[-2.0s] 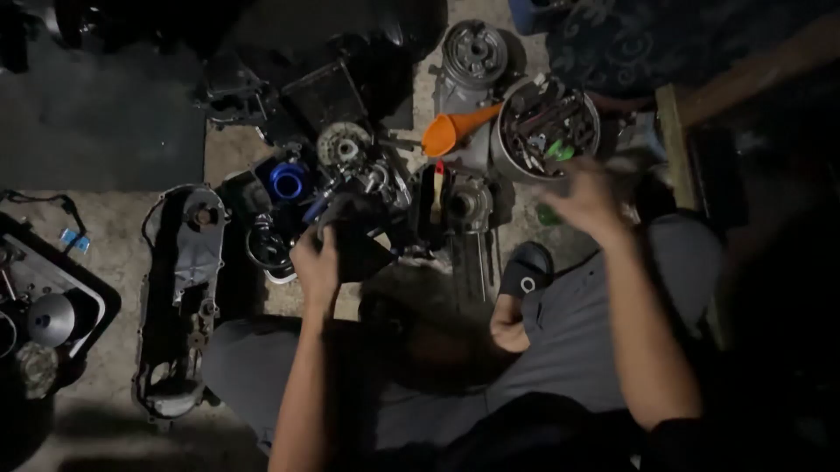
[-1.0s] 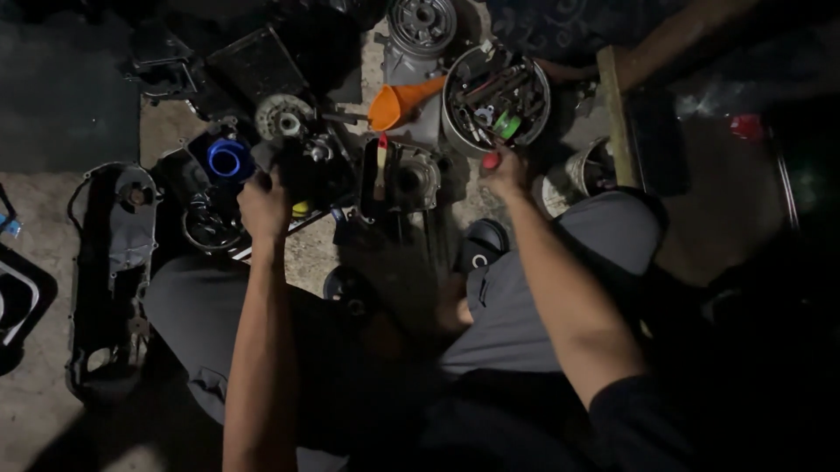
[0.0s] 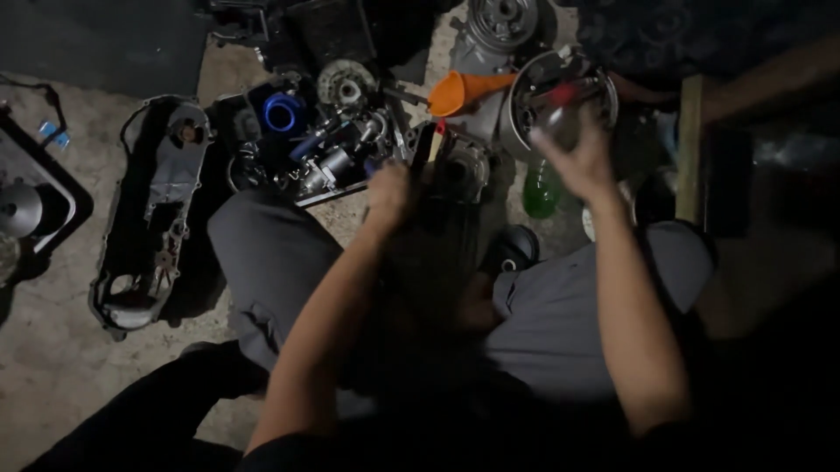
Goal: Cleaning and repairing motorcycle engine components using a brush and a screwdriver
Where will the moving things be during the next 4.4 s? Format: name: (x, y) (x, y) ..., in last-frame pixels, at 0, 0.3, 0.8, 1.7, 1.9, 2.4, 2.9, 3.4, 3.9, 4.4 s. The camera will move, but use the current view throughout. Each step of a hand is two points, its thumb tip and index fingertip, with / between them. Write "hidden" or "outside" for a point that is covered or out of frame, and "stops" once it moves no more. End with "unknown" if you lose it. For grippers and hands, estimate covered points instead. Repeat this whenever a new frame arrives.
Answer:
clear plastic bottle with red cap and green liquid: (550, 155) (517, 197) (501, 188) (493, 161) (482, 158) (472, 171) (487, 175) (490, 173) (484, 157) (467, 147)
wooden paintbrush with red tip: (434, 147) (426, 140) (379, 119) (48, 186) (28, 195) (30, 202) (58, 192) (74, 185) (104, 173) (81, 184)
dark grey and yellow rag: (394, 216) (384, 207) (394, 205) (303, 197) (294, 195) (293, 197) (303, 191) (300, 191) (289, 192) (287, 195)
left hand: (396, 177)/(397, 176) (416, 165)/(411, 155) (407, 167)/(392, 150) (259, 142)/(258, 154) (237, 150)/(243, 144) (237, 151)/(242, 145) (247, 142)/(253, 140) (240, 144)/(244, 139) (232, 147)/(233, 148) (230, 152)/(234, 151)
right hand: (531, 131)/(580, 112) (479, 188)/(505, 156) (465, 188)/(493, 167) (470, 174)/(491, 155) (469, 177)/(490, 152) (467, 196)/(479, 180) (498, 199)/(517, 183) (497, 195)/(515, 177) (482, 181)/(503, 163) (464, 171)/(487, 146)

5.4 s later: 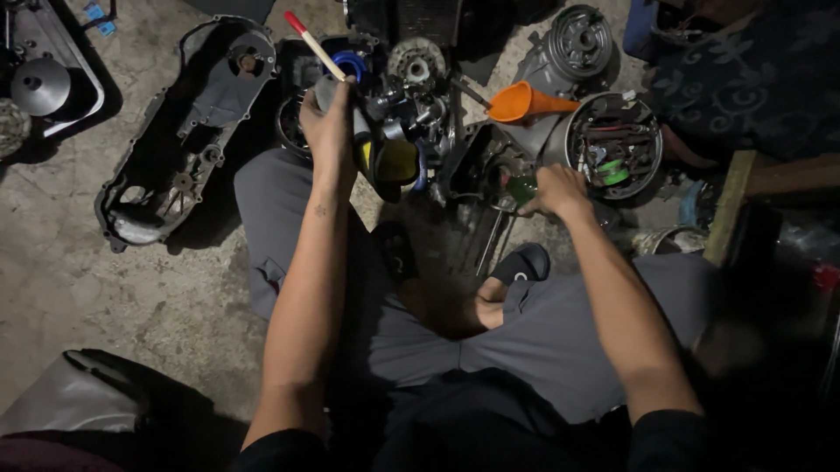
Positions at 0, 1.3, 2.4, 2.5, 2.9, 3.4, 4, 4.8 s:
clear plastic bottle with red cap and green liquid: (529, 187) (551, 177) (616, 206) (614, 218) (598, 223) (611, 216) stops
wooden paintbrush with red tip: (316, 49) (343, 51) (502, 174) (501, 197) (523, 206) (546, 224) (557, 168) (517, 178)
dark grey and yellow rag: (375, 147) (391, 148) (442, 225) (435, 234) (458, 236) hidden hidden hidden
left hand: (345, 82)/(339, 83) (367, 85)/(351, 85) (454, 204)/(464, 185) (451, 207)/(456, 198) (485, 209)/(481, 205) (494, 216)/(513, 201) (443, 192)/(446, 188) (445, 189)/(445, 188)
right hand: (525, 214)/(545, 196) (533, 194)/(568, 189) (588, 190)/(620, 175) (594, 199)/(624, 182) (612, 207)/(626, 206) (553, 228)/(548, 222) (560, 172)/(567, 169) (517, 177)/(521, 191)

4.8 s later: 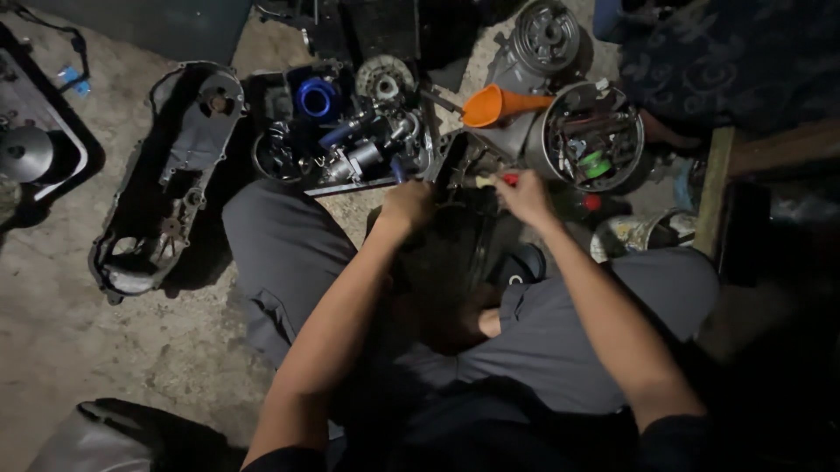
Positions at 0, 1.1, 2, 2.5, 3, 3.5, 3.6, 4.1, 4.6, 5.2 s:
wooden paintbrush with red tip: (490, 181) (493, 196) (531, 173) (523, 181) (507, 191) (514, 188) (508, 188) (521, 165) (518, 178) (517, 183)
right hand: (489, 180)/(496, 192) (495, 195)/(499, 207) (528, 169)/(535, 183) (523, 177)/(526, 191) (497, 190)/(507, 199) (508, 181)/(517, 192) (503, 188)/(511, 198) (512, 164)/(517, 169) (514, 176)/(522, 182) (514, 182)/(521, 192)

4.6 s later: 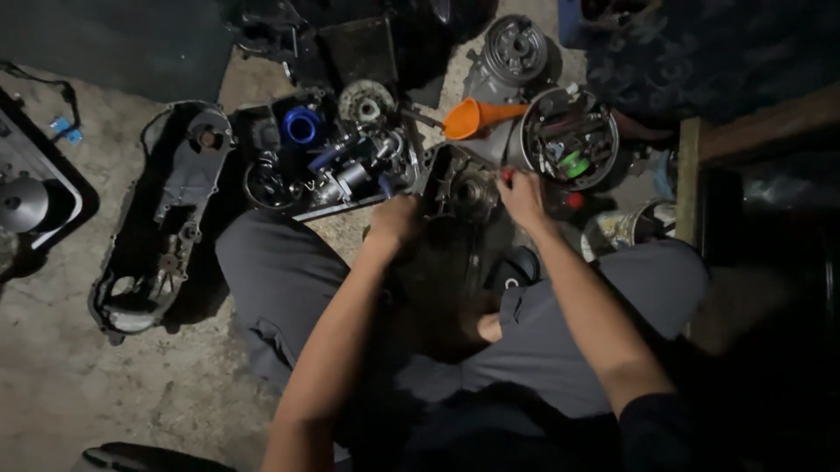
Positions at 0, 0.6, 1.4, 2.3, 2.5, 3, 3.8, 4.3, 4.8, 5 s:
wooden paintbrush with red tip: (501, 181) (501, 185) (488, 196) (489, 172) (482, 180) (505, 171) (488, 182) (495, 167) (496, 183) (494, 179)
right hand: (497, 179)/(505, 185) (497, 185)/(506, 194) (480, 193)/(489, 205) (488, 167)/(493, 184) (473, 173)/(476, 179) (502, 166)/(501, 177) (493, 174)/(483, 183) (489, 167)/(493, 179) (493, 183)/(498, 184) (488, 180)/(487, 174)

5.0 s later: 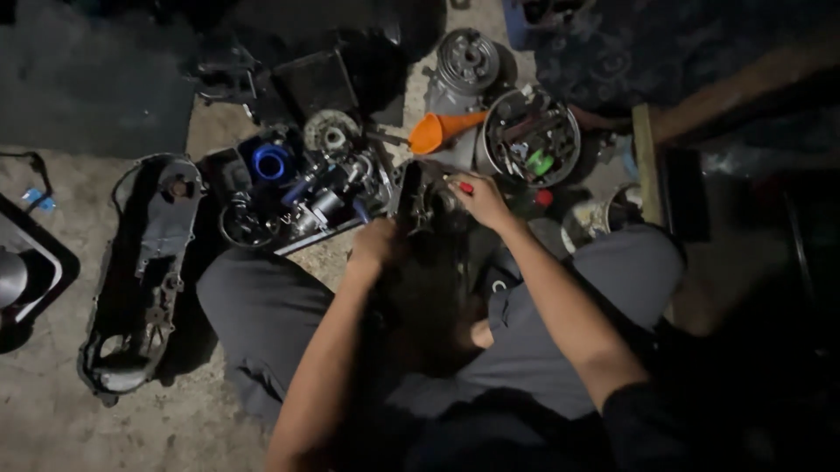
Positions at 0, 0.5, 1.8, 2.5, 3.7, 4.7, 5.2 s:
wooden paintbrush with red tip: (455, 185) (491, 165) (470, 176) (460, 177) (468, 183) (466, 195) (462, 194)
right hand: (450, 187)/(448, 181) (492, 163)/(493, 168) (471, 170)/(472, 182) (454, 177)/(455, 183) (463, 182)/(471, 191) (463, 191)/(467, 202) (456, 189)/(460, 203)

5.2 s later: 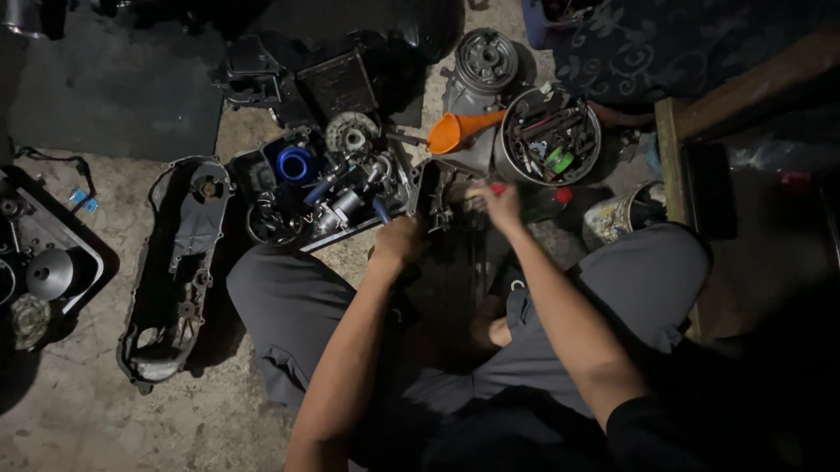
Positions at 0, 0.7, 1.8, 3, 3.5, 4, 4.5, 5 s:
wooden paintbrush with red tip: (482, 191) (468, 196) (474, 192) (449, 172) (439, 175) (431, 216) (446, 224) (483, 169)
left hand: (411, 239)/(411, 236) (411, 235)/(410, 234) (412, 235)/(413, 234) (415, 233)/(416, 232) (415, 232)/(417, 230) (405, 229)/(404, 231) (392, 227)/(389, 226) (406, 236)/(404, 237)
right hand: (476, 187)/(480, 200) (461, 197)/(466, 194) (465, 188)/(469, 197) (444, 172)/(449, 176) (432, 167)/(438, 178) (432, 222)/(427, 222) (444, 231)/(445, 224) (480, 174)/(493, 183)

